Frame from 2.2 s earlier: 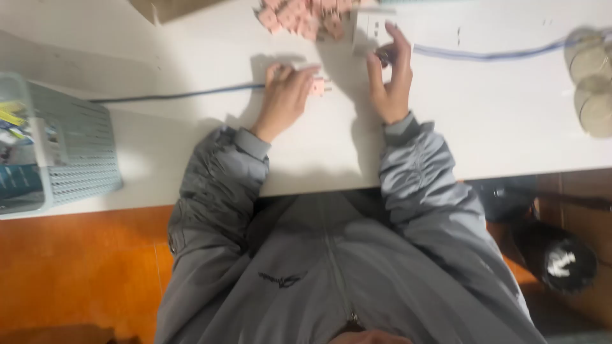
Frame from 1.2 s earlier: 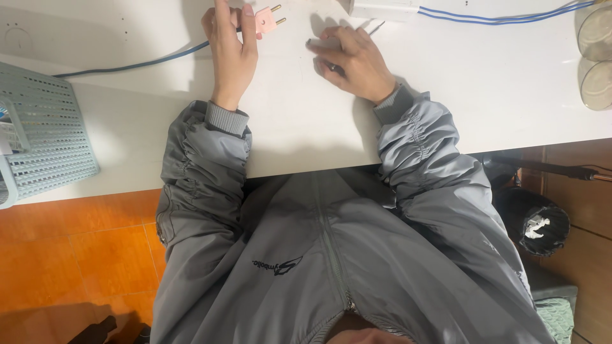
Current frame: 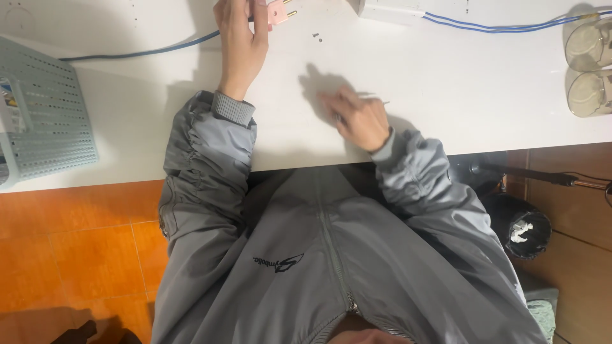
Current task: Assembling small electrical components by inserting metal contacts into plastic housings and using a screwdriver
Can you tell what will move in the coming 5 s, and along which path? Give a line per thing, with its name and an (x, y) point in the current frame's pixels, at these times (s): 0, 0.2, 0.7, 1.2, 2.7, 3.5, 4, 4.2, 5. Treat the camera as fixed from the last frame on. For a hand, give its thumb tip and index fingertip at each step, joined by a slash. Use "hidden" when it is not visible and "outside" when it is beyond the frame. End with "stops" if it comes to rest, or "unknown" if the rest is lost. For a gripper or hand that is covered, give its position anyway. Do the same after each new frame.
pink plug body with metal prongs: (276, 13) (279, 12) (279, 14) (307, 51) (321, 73) stops
pink plug cover: (275, 12) (278, 11) (278, 13) (307, 50) (349, 39) (354, 37) (348, 37) (344, 35) (349, 35)
small clear-handled screwdriver: (361, 110) (339, 110) (354, 89) (376, 59) (390, 38) (392, 29) (393, 27) (385, 32) (393, 27)
dark blue cable with stripped ends: (161, 51) (164, 50) (158, 51) (178, 61) (192, 65) (196, 64) (190, 64) stops
left hand: (256, 2)/(260, 1) outside (263, 0)/outside (303, 38)/(309, 26) (323, 83)/(325, 48) (327, 80)/(322, 66) (300, 46)/(296, 35) (291, 39)/(288, 28) (304, 51)/(300, 26)
right hand: (342, 110)/(322, 99) (311, 100)/(303, 94) (286, 196)/(255, 200) (332, 78)/(339, 54) (351, 50)/(360, 34) (367, 36)/(362, 12) (365, 29)/(367, 17) (354, 37)/(352, 28) (358, 28)/(364, 18)

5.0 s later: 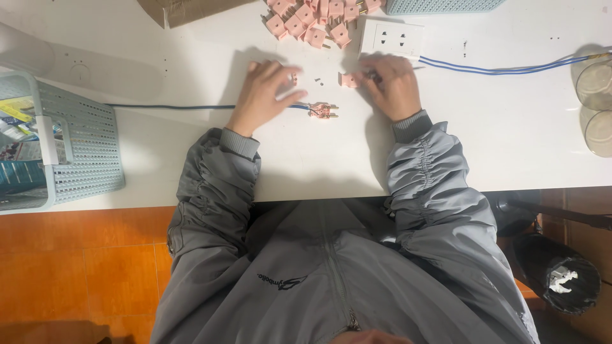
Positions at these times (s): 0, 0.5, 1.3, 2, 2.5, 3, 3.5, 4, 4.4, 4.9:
small clear-handled screwdriver: (388, 73) (358, 96) (354, 97) stops
left hand: (305, 95)/(302, 74) (318, 121)/(315, 117) stops
right hand: (355, 74)/(362, 65) (325, 112)/(334, 105) (323, 109)/(331, 104) (323, 108)/(331, 102) (323, 109)/(328, 101) (325, 109)/(326, 104) (325, 109)/(328, 103) stops

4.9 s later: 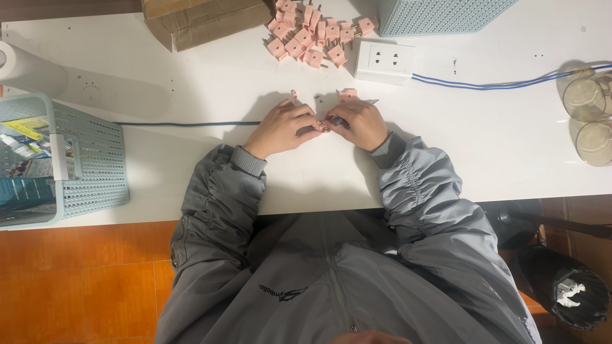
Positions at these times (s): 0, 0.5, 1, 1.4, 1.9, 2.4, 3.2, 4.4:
left hand: (319, 132)/(315, 129) (319, 132)/(315, 130) (319, 132)/(315, 130) (319, 133)/(315, 129) (319, 134)/(316, 127) (319, 133)/(316, 126) (319, 133)/(316, 126) (315, 120)/(316, 119)

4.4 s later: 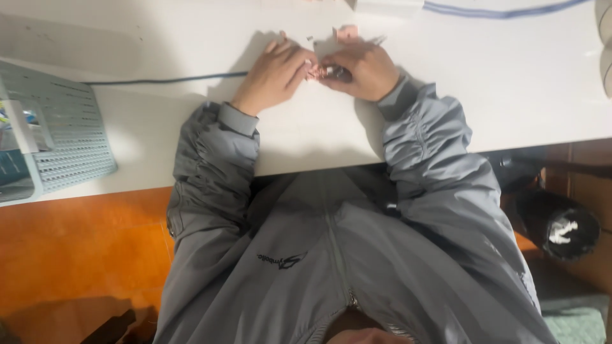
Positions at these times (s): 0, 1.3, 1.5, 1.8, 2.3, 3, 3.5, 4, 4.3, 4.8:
small clear-handled screwdriver: (352, 59) (374, 17) (375, 13) (373, 19) (369, 22) (356, 34) (343, 41) (344, 41) (345, 40) (339, 49)
small pink cord clamp: (282, 35) (308, 46) (319, 63) hidden hidden hidden hidden hidden hidden hidden
left hand: (310, 67)/(311, 65) (313, 59)/(308, 42) (327, 75)/(323, 59) (328, 76)/(320, 64) (327, 78)/(319, 69) (328, 79)/(319, 67) (327, 73)/(314, 67) (329, 73)/(315, 66) (329, 71)/(317, 66) (329, 80)/(318, 65)
right hand: (320, 78)/(323, 66) (367, 15)/(373, 14) (365, 20)/outside (361, 26)/outside (363, 31)/outside (352, 39)/(370, 7) (339, 44)/(352, 25) (345, 42)/(348, 15) (346, 41)/(350, 15) (336, 55)/(336, 28)

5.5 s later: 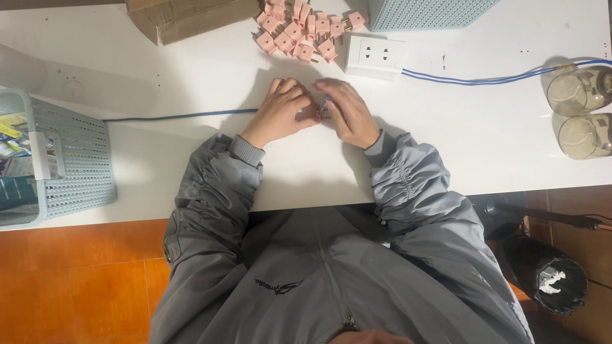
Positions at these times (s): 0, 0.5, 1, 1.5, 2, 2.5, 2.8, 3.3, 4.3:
pink plug cover: hidden hidden hidden hidden (337, 90) (314, 111) (314, 112) (319, 111) (317, 107)
small clear-handled screwdriver: (327, 105) (326, 102) (327, 103) (334, 97) (366, 93) (347, 104) stops
left hand: (317, 122)/(308, 111) (319, 121)/(306, 114) (317, 122)/(306, 113) (320, 125)/(313, 109) (309, 97)/(306, 93) (309, 95)/(304, 104) (312, 96)/(305, 96) (320, 110)/(314, 103) (316, 108)/(319, 97)
right hand: (328, 102)/(316, 85) (321, 103)/(321, 88) (328, 101)/(319, 83) (334, 97)/(332, 84) (348, 95)/(343, 84) (317, 117)/(316, 105) (316, 120)/(316, 106) (316, 116)/(322, 103) (317, 115)/(323, 97)

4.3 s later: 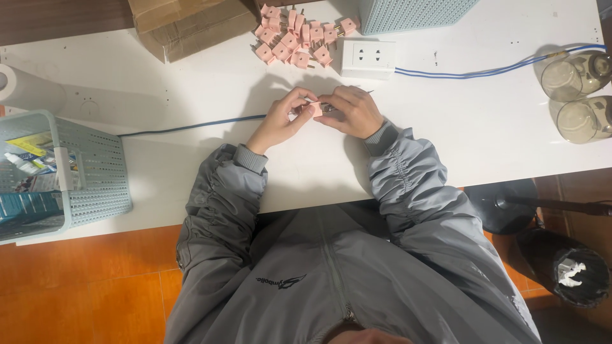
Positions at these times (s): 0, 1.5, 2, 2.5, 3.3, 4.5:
pink plug body with metal prongs: (315, 110) (282, 67) (314, 88) (314, 88) hidden (308, 81)
pink plug cover: (315, 109) (281, 66) (313, 88) (313, 88) hidden (307, 82)
small clear-handled screwdriver: (344, 102) (331, 91) (332, 95) (331, 96) (355, 98) (330, 95)
left hand: (314, 110)/(316, 100) (283, 76)/(279, 68) (314, 97)/(317, 92) (312, 93)/(318, 89) (275, 77)/(277, 84) (303, 87)/(310, 85)
right hand: (315, 116)/(319, 100) (314, 99)/(311, 97) (312, 90)/(312, 93) (314, 91)/(314, 93) (337, 97)/(334, 99) (310, 94)/(310, 89)

